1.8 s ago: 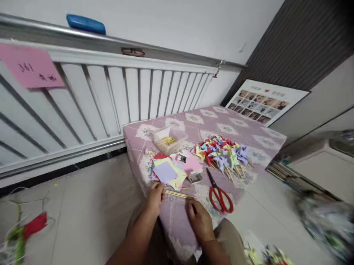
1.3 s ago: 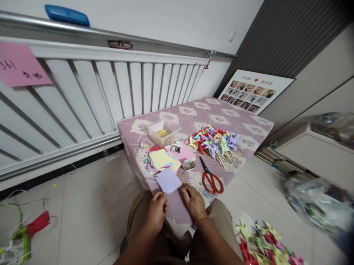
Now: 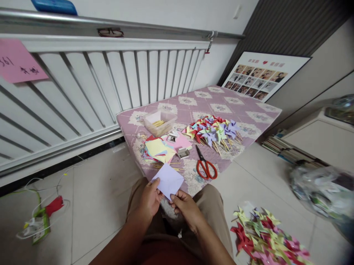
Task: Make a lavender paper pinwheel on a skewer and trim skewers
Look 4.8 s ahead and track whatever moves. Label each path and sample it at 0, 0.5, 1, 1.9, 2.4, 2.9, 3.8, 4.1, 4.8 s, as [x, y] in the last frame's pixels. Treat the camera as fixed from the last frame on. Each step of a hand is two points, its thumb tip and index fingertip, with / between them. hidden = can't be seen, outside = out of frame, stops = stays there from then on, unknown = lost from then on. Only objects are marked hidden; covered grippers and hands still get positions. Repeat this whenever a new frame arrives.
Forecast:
left hand: [160, 178]/[161, 178] [164, 182]/[165, 179] [166, 182]/[166, 178] [169, 186]/[169, 183] unknown
right hand: [169, 195]/[170, 198] [169, 193]/[171, 198] [168, 194]/[171, 198] [177, 181]/[179, 185] [181, 179]/[181, 183] [183, 178]/[182, 184] [181, 177]/[181, 182] [182, 176]/[181, 181] [185, 176]/[179, 178]

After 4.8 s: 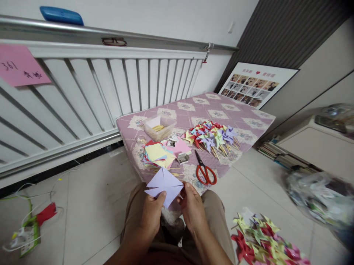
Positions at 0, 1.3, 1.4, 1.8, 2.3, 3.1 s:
lavender paper square: [164, 186] [171, 190] [170, 191] [169, 187] [163, 195] [166, 192]
left hand: [167, 190]/[167, 185] [159, 186]/[163, 186] [159, 186]/[162, 187] [158, 186]/[159, 188] [157, 185]/[162, 187] [156, 185]/[162, 184]
right hand: [185, 182]/[180, 183] [176, 190]/[175, 189] [176, 190]/[174, 189] [169, 197]/[168, 195] [166, 202]/[168, 203] [170, 195]/[171, 196]

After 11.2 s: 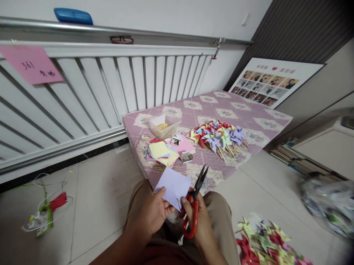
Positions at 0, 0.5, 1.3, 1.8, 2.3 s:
lavender paper square: [173, 187] [161, 173] [164, 175] stops
red-handled scissors: [193, 201] [188, 219] [181, 219] stops
left hand: [167, 187]/[170, 187] [156, 176]/[159, 173] stops
right hand: [181, 195]/[185, 189] [189, 228]/[176, 213] [181, 229]/[171, 218] [180, 228]/[171, 225] [178, 225]/[171, 222]

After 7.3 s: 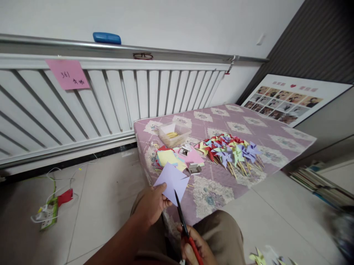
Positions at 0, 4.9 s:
lavender paper square: [172, 183] [190, 199]
red-handled scissors: [187, 233] [202, 208]
right hand: [185, 243]/[174, 227] [196, 201]/[195, 199]

